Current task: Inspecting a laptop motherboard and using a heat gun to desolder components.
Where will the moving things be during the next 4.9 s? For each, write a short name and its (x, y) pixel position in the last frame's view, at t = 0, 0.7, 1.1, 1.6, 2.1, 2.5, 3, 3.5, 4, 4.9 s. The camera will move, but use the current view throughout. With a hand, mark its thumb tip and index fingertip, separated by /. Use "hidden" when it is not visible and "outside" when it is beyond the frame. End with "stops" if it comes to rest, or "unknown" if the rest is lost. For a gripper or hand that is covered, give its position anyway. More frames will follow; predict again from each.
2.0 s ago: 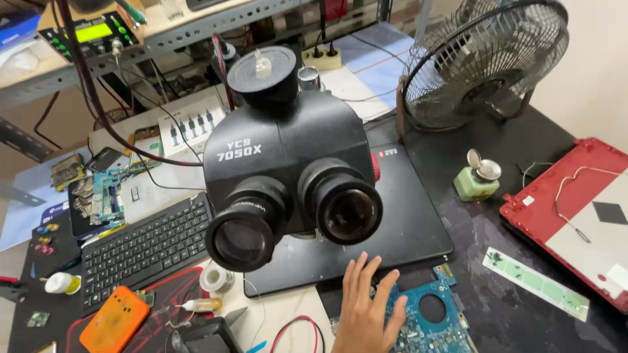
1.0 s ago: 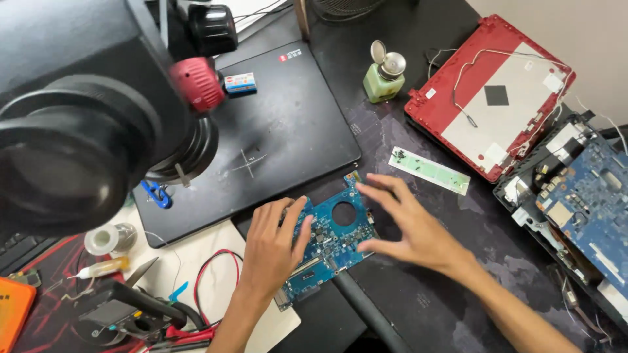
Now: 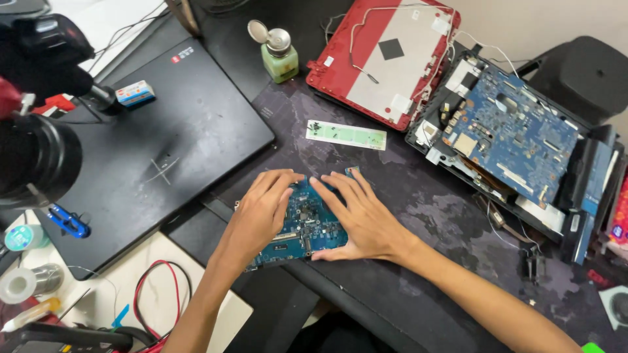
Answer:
blue laptop motherboard with round cutout: (302, 222) (304, 217) (306, 219) (314, 211) (270, 197) (247, 226) (246, 226) (329, 189) (322, 180) (186, 189)
left hand: (290, 192)/(298, 177) (266, 185)/(272, 166) (248, 186)/(250, 177) (263, 196)/(258, 184) (227, 225)/(279, 181) (171, 260)/(220, 208) (182, 276)/(225, 211) (334, 287)/(324, 240) (252, 228)/(228, 187) (139, 222)/(114, 201)
right hand: (316, 261)/(314, 182) (355, 232)/(368, 174) (375, 207)/(383, 176) (368, 209)/(372, 177) (302, 255)/(290, 186) (303, 292)/(282, 284) (322, 280)/(334, 193) (384, 164)/(320, 175) (380, 151)/(307, 162) (264, 175)/(256, 146)

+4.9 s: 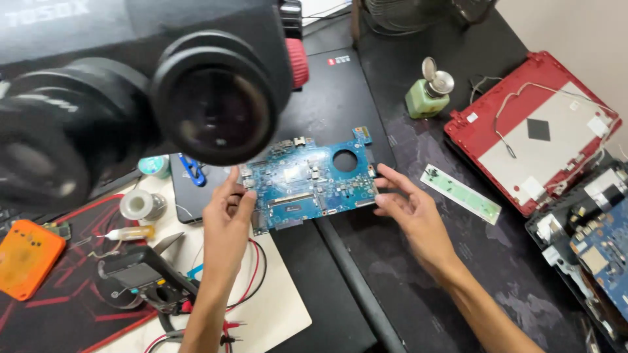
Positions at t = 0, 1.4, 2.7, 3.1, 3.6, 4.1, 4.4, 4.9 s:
blue laptop motherboard with round cutout: (309, 183) (292, 166) (298, 165) stops
black stereo microscope: (147, 59) (136, 36) (82, 47) stops
left hand: (254, 194)/(239, 167) (246, 204)/(222, 174) (281, 215)/(256, 181) (283, 217)/(263, 183) (339, 251)/(345, 220) (385, 238)/(408, 223) (399, 226)/(417, 212) (399, 223)/(412, 210)
right hand: (381, 199)/(378, 170) (145, 199)/(104, 125) (301, 205)/(305, 174) (308, 207)/(312, 177) (389, 235)/(391, 223) (421, 231)/(422, 224) (454, 231)/(468, 216) (426, 234)/(434, 224)

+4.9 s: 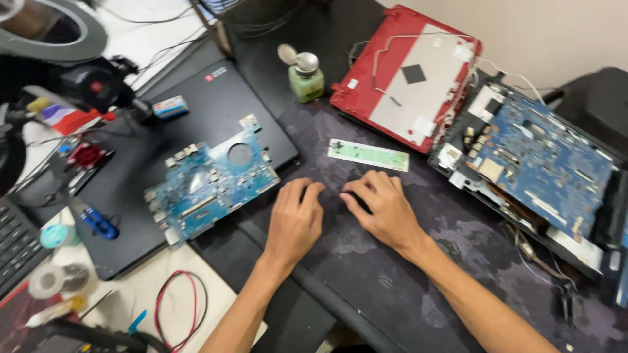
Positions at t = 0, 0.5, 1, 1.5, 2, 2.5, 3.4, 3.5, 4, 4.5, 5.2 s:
black multimeter with test leads: (69, 339) (69, 339) (69, 339) (71, 348) (106, 274) (44, 352) outside outside outside outside outside
small amber flux bottle with needle tip: (57, 312) (57, 312) (57, 312) (57, 312) (57, 312) (57, 312) (57, 312) (57, 312) (57, 312) (38, 308) (206, 202)
left hand: (316, 201)/(320, 184) (303, 210)/(304, 197) outside outside outside outside outside outside outside outside outside
right hand: (344, 201)/(347, 190) (332, 198)/(329, 179) (250, 261)/(231, 241) outside/(22, 329) (75, 256)/(55, 266) outside outside outside outside (37, 325)/(14, 308) (190, 225)/(186, 204)

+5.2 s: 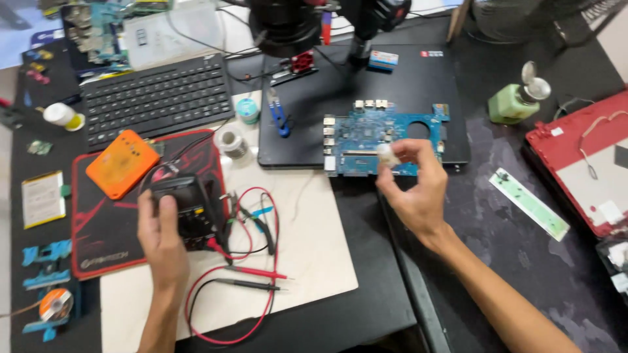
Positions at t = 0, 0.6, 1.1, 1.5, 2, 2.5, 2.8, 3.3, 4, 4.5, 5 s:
blue laptop motherboard with round cutout: (381, 139) (381, 139) (396, 149) (394, 150) (389, 152) (384, 157) stops
small amber flux bottle with needle tip: (389, 156) (491, 177) (489, 172) (478, 153) (461, 158) (460, 160) (459, 161) (460, 160) (460, 163) (456, 165) (454, 166)
left hand: (166, 199)/(166, 184) (384, 182)/(381, 144) (396, 193)/(393, 111) (389, 191)/(395, 114) (399, 189)/(393, 113) (397, 191)/(392, 115) (397, 190)/(392, 113) (396, 190)/(392, 112) (394, 189)/(394, 111) (391, 187)/(399, 113) (391, 187)/(399, 114)
right hand: (382, 166)/(396, 149) (485, 180)/(498, 169) (485, 175)/(492, 165) (482, 160)/(481, 145) (461, 160)/(465, 150) (458, 163)/(463, 153) (456, 163)/(462, 155) (457, 163)/(462, 155) (456, 165)/(464, 155) (450, 168)/(462, 156) (449, 168)/(459, 157)

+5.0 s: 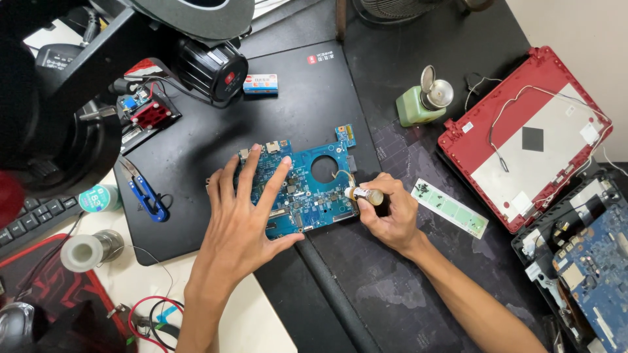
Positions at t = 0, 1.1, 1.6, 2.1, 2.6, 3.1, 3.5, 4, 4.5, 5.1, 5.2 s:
small amber flux bottle with needle tip: (365, 195) (365, 198) (366, 198) (368, 194) (368, 191) (374, 175) (372, 159) (347, 154) stops
small red and blue heater module: (146, 111) (146, 111) (146, 111) (146, 111) (146, 111) (146, 111) (146, 111) (164, 133) (180, 153) (209, 166) (214, 168)
left hand: (300, 241)/(286, 162) (300, 240)/(285, 163) (299, 242)/(286, 162) (300, 243)/(286, 162) (299, 243)/(285, 162) (295, 241)/(286, 166) (270, 252)/(265, 173) (253, 243)/(221, 170) (153, 189)/(146, 161) (124, 188)/(111, 167) (123, 187)/(111, 168)
right hand: (360, 197)/(368, 187) (360, 200)/(367, 189) (361, 200)/(368, 190) (364, 196)/(371, 186) (364, 194)/(371, 183) (369, 184)/(384, 166) (365, 166)/(376, 151) (344, 172)/(363, 137) (179, 146)/(169, 124) (198, 115)/(196, 112) (195, 117)/(196, 116)

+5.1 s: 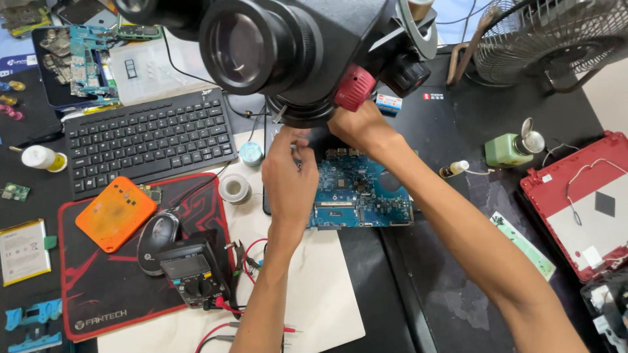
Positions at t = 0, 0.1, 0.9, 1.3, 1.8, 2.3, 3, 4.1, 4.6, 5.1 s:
small red and blue heater module: (354, 152) (359, 154) (400, 174) (402, 182) (400, 181) (401, 181) (405, 179) (401, 180) stops
black wire-cage desk fan: (545, 41) (545, 41) (545, 41) (545, 41) (545, 41) (545, 41) (545, 41) (581, 41) (564, 56) (554, 81)
left hand: (303, 148)/(304, 130) (302, 147)/(303, 131) (355, 166)/(353, 152) (380, 182)/(375, 168) (382, 185)/(378, 177) (383, 184)/(380, 176) (389, 185)/(386, 174) (385, 185)/(384, 173) stops
right hand: (337, 117)/(336, 115) (338, 117)/(339, 117) (421, 178)/(414, 154) (418, 189)/(413, 164) (418, 192)/(416, 165) (420, 191)/(418, 165) (422, 190)/(421, 163) (535, 36)/(523, 18) (547, 68)/(523, 47) (417, 196)/(417, 169)

